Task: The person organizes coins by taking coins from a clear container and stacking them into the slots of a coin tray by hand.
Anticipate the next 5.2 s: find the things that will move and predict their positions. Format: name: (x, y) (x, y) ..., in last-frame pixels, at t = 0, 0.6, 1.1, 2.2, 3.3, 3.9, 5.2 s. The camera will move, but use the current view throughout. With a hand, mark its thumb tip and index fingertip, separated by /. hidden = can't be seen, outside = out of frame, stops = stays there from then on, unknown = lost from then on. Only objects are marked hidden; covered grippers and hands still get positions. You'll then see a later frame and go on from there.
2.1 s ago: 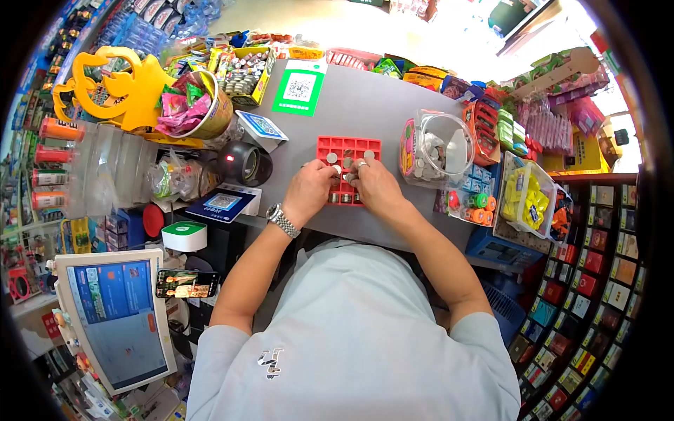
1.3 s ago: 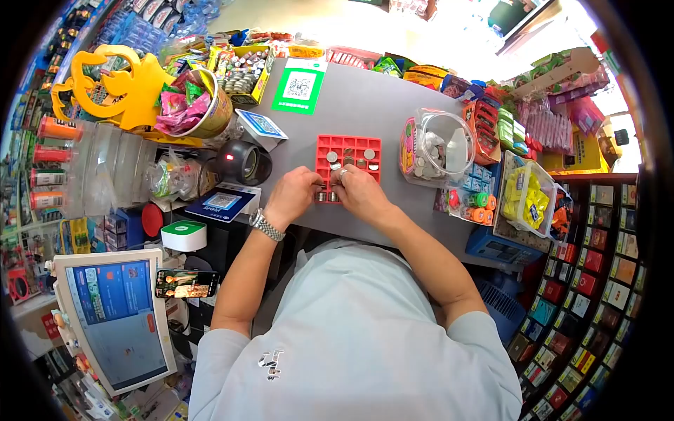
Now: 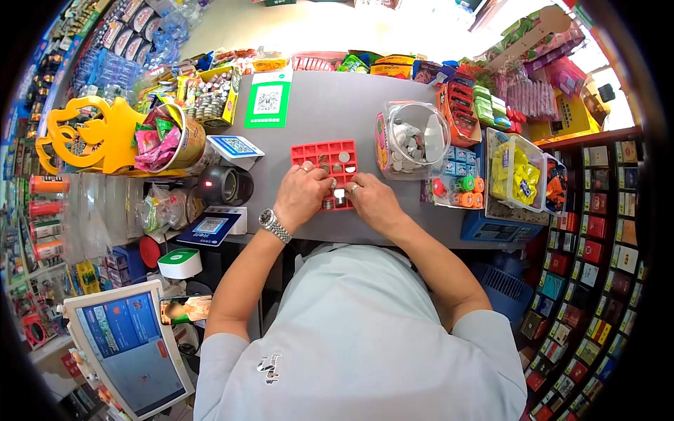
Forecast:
dull gray coin: (325, 168) (325, 168) (325, 168) (314, 178) hidden hidden hidden
left hand: (324, 190)/(330, 183) (323, 188)/(318, 189) (296, 178)/(297, 175) (289, 198)/(293, 194) (295, 191)/(296, 183) (307, 180)/(310, 169) (310, 183)/(316, 176)
right hand: (349, 195)/(348, 190) (347, 197)/(341, 189) (341, 175)/(337, 167) (316, 188)/(313, 180) (316, 202)/(315, 194) (322, 193)/(316, 190) (327, 160)/(327, 158)

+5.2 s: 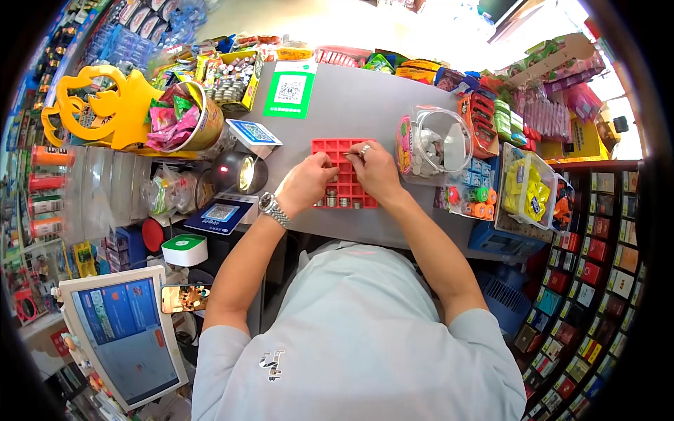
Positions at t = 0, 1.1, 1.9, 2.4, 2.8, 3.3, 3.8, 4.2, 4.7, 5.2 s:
left hand: (329, 178)/(336, 171) (316, 193)/(322, 184) (313, 190)/(316, 184) (316, 187)/(316, 182) (330, 189)/(331, 187) (326, 204)/(326, 172) (331, 191)/(324, 166) (322, 192)/(311, 172) (357, 208)/(349, 175) (386, 203)/(381, 175)
right hand: (349, 156)/(350, 154) (362, 193)/(355, 170) (343, 188)/(339, 185) (357, 177)/(351, 155) (361, 157)/(360, 152) (338, 195)/(333, 185) (396, 203)/(389, 191) (432, 201)/(427, 189) (471, 181)/(467, 170) (450, 165)/(445, 162)

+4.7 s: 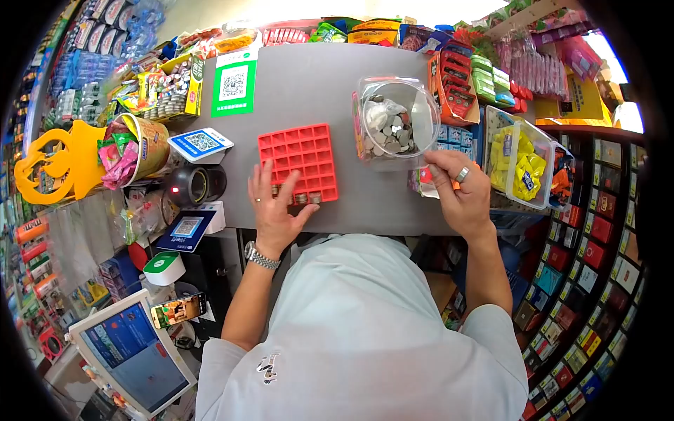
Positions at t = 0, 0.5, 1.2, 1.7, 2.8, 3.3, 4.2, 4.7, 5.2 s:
handful of silver coins: hidden hidden hidden hidden (403, 105) (410, 178) (324, 180) (290, 182) (231, 183)
left hand: (313, 205)/(296, 173) (338, 201)/(326, 172) (404, 171)/(349, 127) (407, 170)/(358, 126) (334, 173)/(318, 144) (373, 173)/(413, 161) (266, 174)/(281, 168) (268, 165)/(276, 159) (213, 173)/(215, 165)
right hand: (435, 169)/(429, 155) (411, 146)/(408, 142) (389, 150)/(387, 142) (395, 149)/(392, 140) (414, 128)/(402, 111) (400, 184)/(392, 162) (277, 211)/(268, 205) (299, 157)/(289, 122) (331, 176)/(322, 170)

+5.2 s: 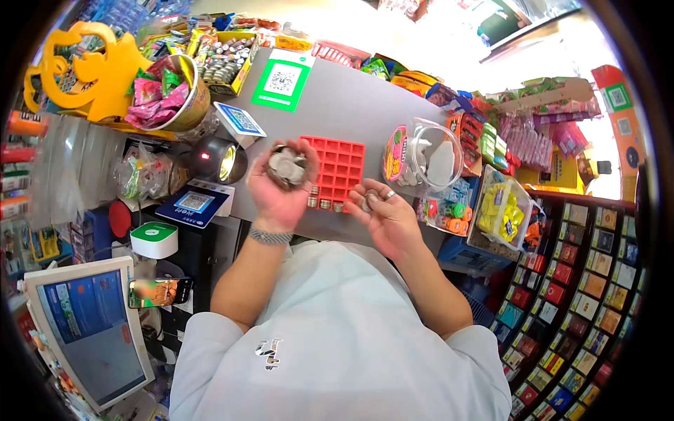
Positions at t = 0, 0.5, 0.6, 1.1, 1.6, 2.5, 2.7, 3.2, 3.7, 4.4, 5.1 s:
handful of silver coins: (286, 166) (274, 175) (272, 175) (268, 176) (271, 178) (280, 176) (280, 175) (281, 175) (282, 177) (297, 179) (286, 173)
left hand: (269, 150)/(277, 143) (255, 158)/(260, 151) (254, 160)/(259, 152) (250, 162)/(254, 157) (254, 162)/(258, 157) (262, 160)/(267, 152) (261, 159)/(266, 152) (263, 158)/(268, 151) (264, 160)/(268, 153) (280, 161)/(286, 155) (270, 158)/(274, 153)
right hand: (378, 187)/(367, 181) (333, 197)/(327, 188) (324, 197)/(320, 189) (333, 198)/(334, 193) (340, 199)/(333, 192) (353, 197)/(346, 190) (346, 207)/(342, 205) (352, 210)/(341, 202) (349, 206)/(342, 198) (325, 204)/(322, 185) (354, 204)/(348, 196)

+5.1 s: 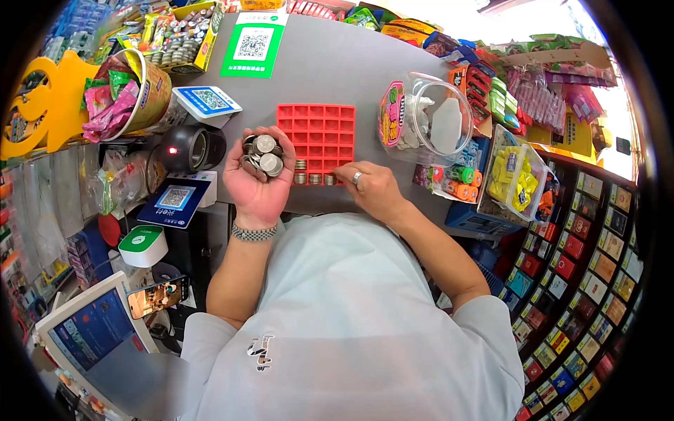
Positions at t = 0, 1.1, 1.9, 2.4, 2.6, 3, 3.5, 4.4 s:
handful of silver coins: (262, 156) (277, 151) (247, 161) (246, 163) (245, 165) (244, 164) (239, 166) (286, 162)
left hand: (241, 140)/(244, 135) (252, 136)/(265, 127) (223, 148)/(228, 143) (224, 151)/(227, 145) (221, 152)/(225, 148) (219, 152)/(224, 149) (216, 155)/(217, 149) (264, 143)/(273, 136)
right hand: (348, 177)/(339, 170) (293, 160)/(298, 143) (321, 175)/(314, 169) (324, 177)/(316, 174) (322, 180)/(315, 175) (313, 177)/(308, 173) (325, 167)/(320, 162) (309, 174)/(298, 160)

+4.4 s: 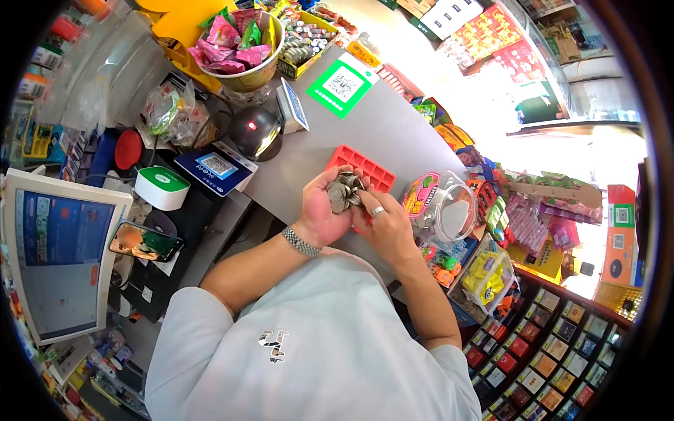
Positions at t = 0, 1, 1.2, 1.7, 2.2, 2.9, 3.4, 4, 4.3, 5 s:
handful of silver coins: (344, 192) (301, 183) (307, 183) (337, 211) (307, 194) (332, 197) (344, 209) (349, 217) (346, 219) (298, 197)
left hand: (334, 169)/(347, 167) (286, 164)/(295, 162) (293, 165)/(301, 162) (328, 189)/(341, 191) (296, 174)/(305, 174) (320, 176)/(333, 178) (332, 187)/(346, 189) (344, 196)/(362, 199) (344, 198)/(361, 203) (291, 176)/(305, 176)
right hand: (356, 210)/(356, 195) (352, 212)/(353, 201) (358, 205)/(359, 200) (351, 215)/(356, 200) (357, 208)/(358, 204) (349, 213)/(353, 196) (362, 216)/(360, 206) (370, 222)/(359, 207) (370, 229)/(361, 215) (362, 218)/(366, 211)

